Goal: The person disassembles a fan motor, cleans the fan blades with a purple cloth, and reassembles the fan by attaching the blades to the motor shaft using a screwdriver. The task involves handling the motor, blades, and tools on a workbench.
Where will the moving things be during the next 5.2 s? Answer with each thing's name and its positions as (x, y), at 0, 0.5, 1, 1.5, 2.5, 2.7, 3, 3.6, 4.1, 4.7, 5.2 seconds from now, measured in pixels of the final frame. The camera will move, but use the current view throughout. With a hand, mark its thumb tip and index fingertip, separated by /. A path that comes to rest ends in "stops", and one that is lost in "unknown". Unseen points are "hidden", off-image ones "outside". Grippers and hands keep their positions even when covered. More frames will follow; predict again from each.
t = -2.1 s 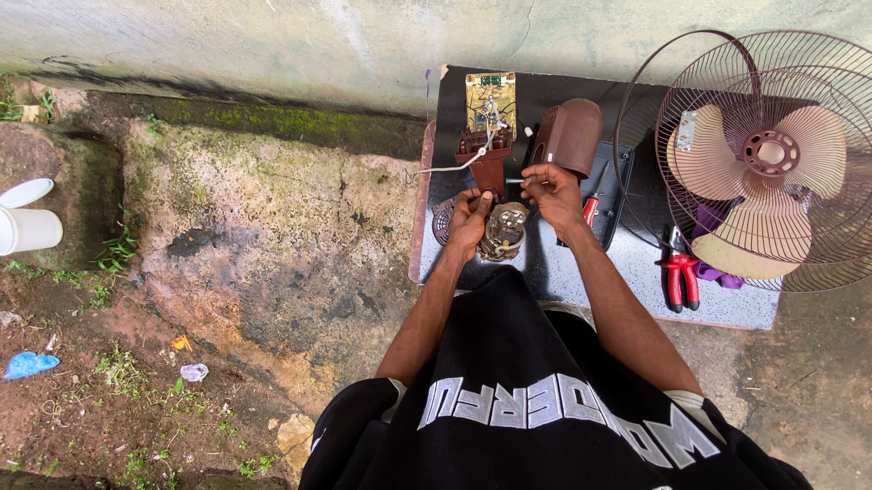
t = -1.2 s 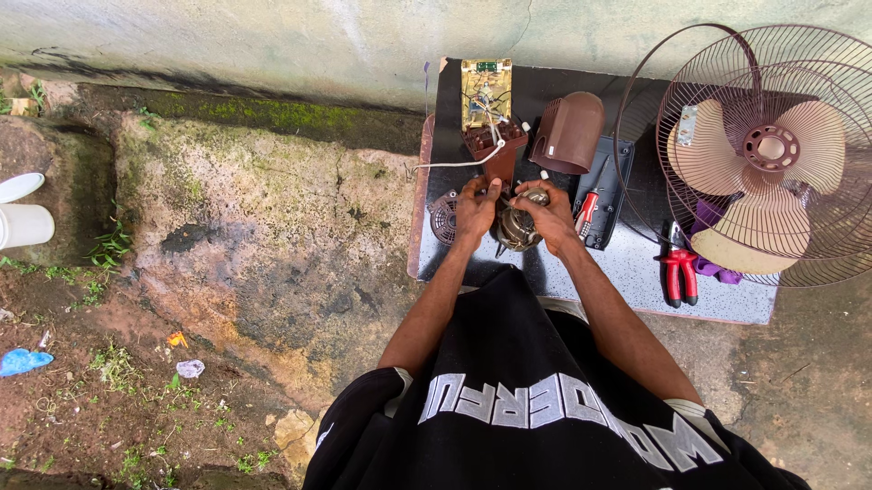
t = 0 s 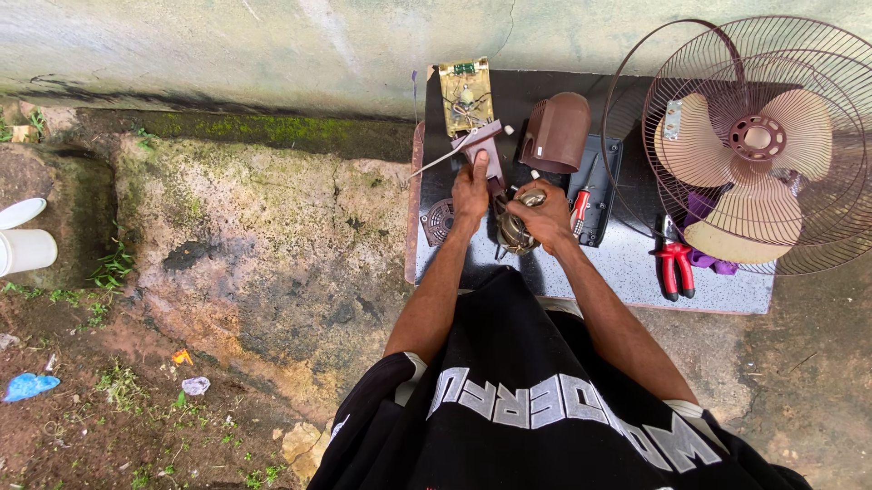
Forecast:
metal fan motor: (516, 226) (515, 226) (516, 226) (517, 227) (515, 227) (516, 227) (518, 225) (502, 217) (484, 219) (486, 220) (511, 217)
brown plastic neck bracket: (482, 152) (485, 150) (485, 151) (485, 158) (494, 166) (494, 162) (495, 158) (478, 153) (474, 153) (472, 159) (489, 154)
small metal bolt: hidden hidden hidden hidden hidden hidden hidden hidden (515, 179) (509, 181) (539, 186)
left hand: (482, 155)/(486, 171) (490, 155)/(485, 165) (486, 154)/(486, 167) (491, 171)/(481, 153) (500, 200)/(476, 169) (495, 178)/(476, 169) (497, 176)/(486, 168) (479, 178)/(481, 179) (471, 178)/(498, 185) (475, 186)/(489, 181) (491, 179)/(481, 162)
right hand: (509, 208)/(516, 200) (508, 209)/(515, 202) (509, 210)/(516, 203) (508, 208)/(515, 200) (502, 203)/(508, 201) (505, 205)/(511, 199) (506, 202)/(511, 197) (528, 162)/(508, 185) (524, 184)/(518, 176) (518, 183)/(512, 171) (548, 193)/(551, 185)

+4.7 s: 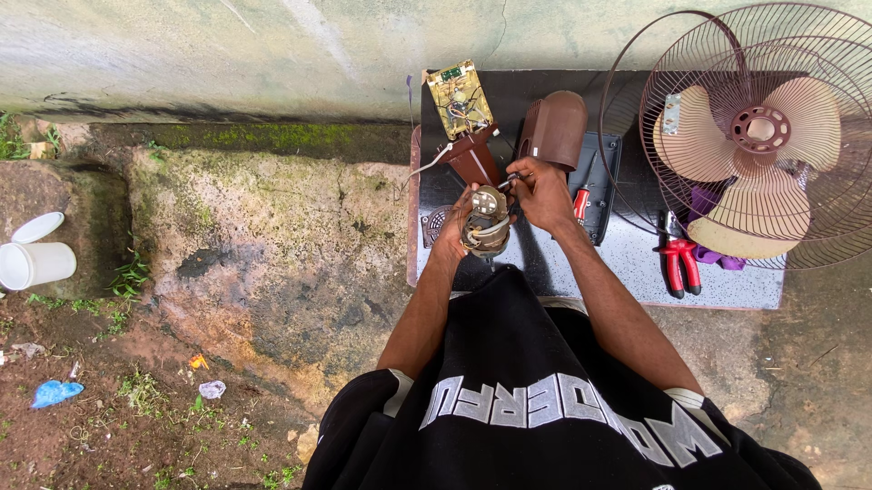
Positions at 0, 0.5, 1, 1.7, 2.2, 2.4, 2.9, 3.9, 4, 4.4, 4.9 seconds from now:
metal fan motor: (486, 220) (512, 217) (522, 212) (530, 208) (520, 207) stops
brown plastic neck bracket: (473, 159) (490, 154) stops
small metal bolt: (508, 181) (539, 186) (541, 180) (551, 181) (519, 177) (485, 191) (457, 226) (429, 222) (428, 221) (426, 225) (437, 208)
left hand: (474, 186)/(488, 181) (491, 180)/(481, 162) (500, 177)/(474, 162) (509, 175)/(477, 163) (498, 184)/(467, 160) (438, 194)/(429, 185) (423, 235)/(418, 232) (428, 231)/(430, 220) (426, 234)/(430, 218) (424, 235)/(429, 221) (433, 207)/(433, 204)
right hand: (517, 183)/(511, 171) (548, 192)/(552, 184) (544, 194)/(551, 183) (552, 194)/(556, 185) (521, 186)/(525, 177) (489, 202)/(483, 189) (460, 234)/(458, 229) (429, 227)/(427, 218) (427, 226)/(427, 218) (427, 223)/(428, 223) (436, 209)/(437, 208)

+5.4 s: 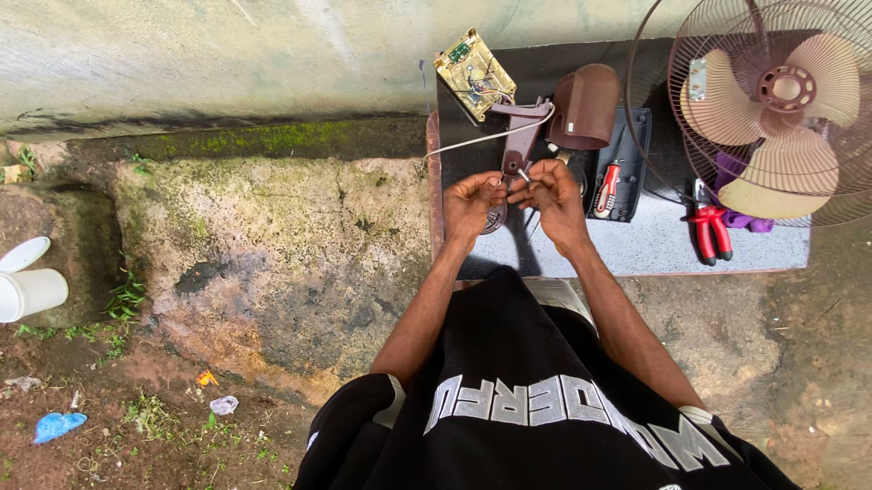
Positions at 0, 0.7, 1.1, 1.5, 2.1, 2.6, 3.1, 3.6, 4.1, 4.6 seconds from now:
small metal bolt: (523, 176) (568, 160) (575, 158) (569, 159) (570, 150) (571, 153) (583, 163) (597, 164) (612, 183) (620, 198)
left hand: (497, 180)/(501, 172) (555, 166)/(553, 151) (556, 164)/(553, 152) (548, 165)/(547, 153) (545, 162)/(544, 148) (550, 160)/(551, 147) (561, 161)/(562, 150) (576, 166)/(577, 155) (591, 182)/(590, 174) (602, 198)/(600, 191)
right hand: (532, 183)/(528, 173) (572, 165)/(568, 153) (579, 164)/(568, 146) (589, 156)/(577, 143) (583, 153)/(579, 146) (589, 140)/(582, 174) (598, 148)/(590, 174) (611, 158)/(602, 192) (626, 171)/(610, 200) (631, 188)/(623, 224)

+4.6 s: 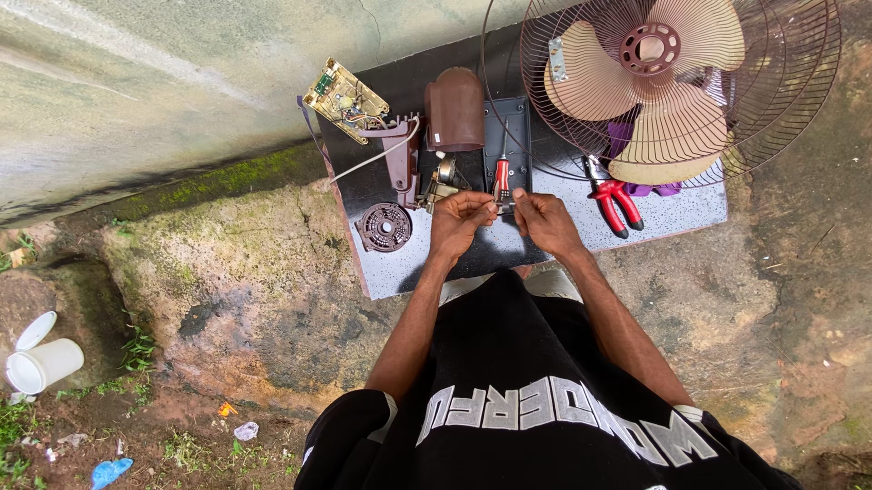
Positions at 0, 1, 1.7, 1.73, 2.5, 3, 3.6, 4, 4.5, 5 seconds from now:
small metal bolt: (504, 206) (524, 211) (525, 207) (524, 205) (511, 164) (508, 159) stops
round brown vented cover: (386, 227) (386, 227) (386, 227) (386, 227) (386, 227) (386, 227) (386, 227) (386, 227) (385, 216) (384, 203)
left hand: (492, 206)/(491, 199) (515, 214)/(512, 206) (515, 207)/(512, 202) (514, 206)/(511, 201) (508, 163)/(505, 157) (507, 176)/(496, 161) (507, 213)/(501, 203) (480, 224)/(475, 213) (301, 252)/(352, 200) (289, 275)/(325, 238)
right hand: (516, 192)/(520, 227) (537, 194)/(535, 229) (532, 187)/(535, 220) (531, 188)/(534, 218) (534, 195)/(530, 198) (539, 193)/(536, 196) (538, 200)/(531, 193) (518, 199)/(514, 199) (523, 207)/(454, 179) (377, 248)/(371, 221)

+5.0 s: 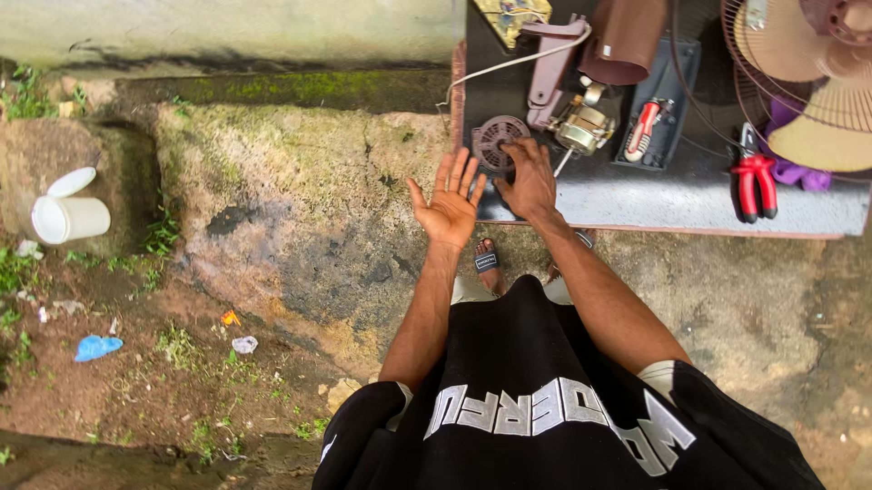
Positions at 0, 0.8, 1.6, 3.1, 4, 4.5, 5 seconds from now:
gold control panel with wiring: (511, 15) (511, 15) (511, 15) outside (561, 8) (545, 1) outside
round brown vented cover: (500, 142) (507, 148) (523, 173) (515, 158) stops
left hand: (405, 179)/(450, 152) (419, 174)/(454, 158) (478, 128)/(484, 119) outside (509, 16)/(520, 10) (493, 31)/(496, 35) (512, 84)/(504, 56)
right hand: (499, 180)/(505, 147) (517, 172)/(511, 157) (532, 138)/(533, 123) outside outside outside outside

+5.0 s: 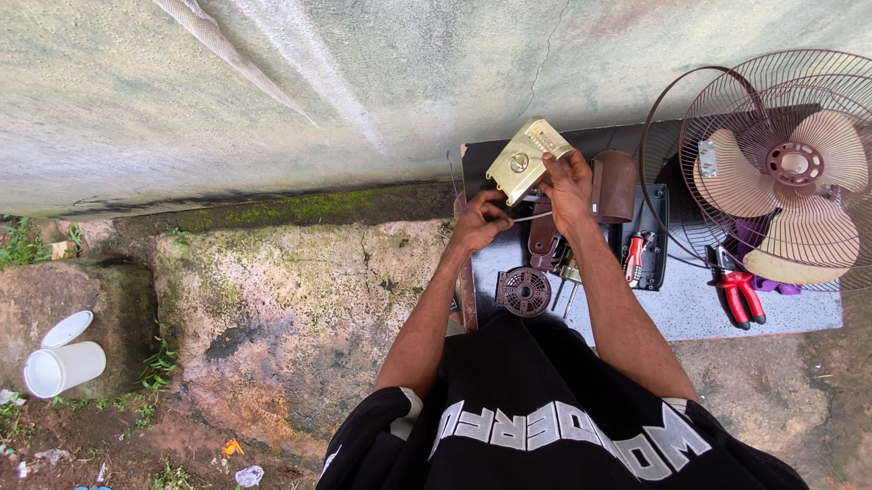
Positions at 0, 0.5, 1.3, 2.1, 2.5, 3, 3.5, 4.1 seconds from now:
gold control panel with wiring: (527, 161) (527, 156) (510, 150) (471, 186) (467, 191) (473, 186) stops
left hand: (508, 219)/(496, 194) (485, 183)/(482, 178) (498, 182)/(497, 184) (446, 201)/(439, 192) (445, 210)/(445, 208) (449, 213)/(442, 200) (456, 199)/(448, 193) (459, 203)/(453, 190)
right hand: (544, 155)/(549, 151) (541, 154)/(558, 144) (496, 175)/(518, 143) (510, 202)/(505, 183) (479, 226)/(475, 196) (489, 171)/(481, 148) (482, 167)/(477, 155) (452, 177)/(447, 162)

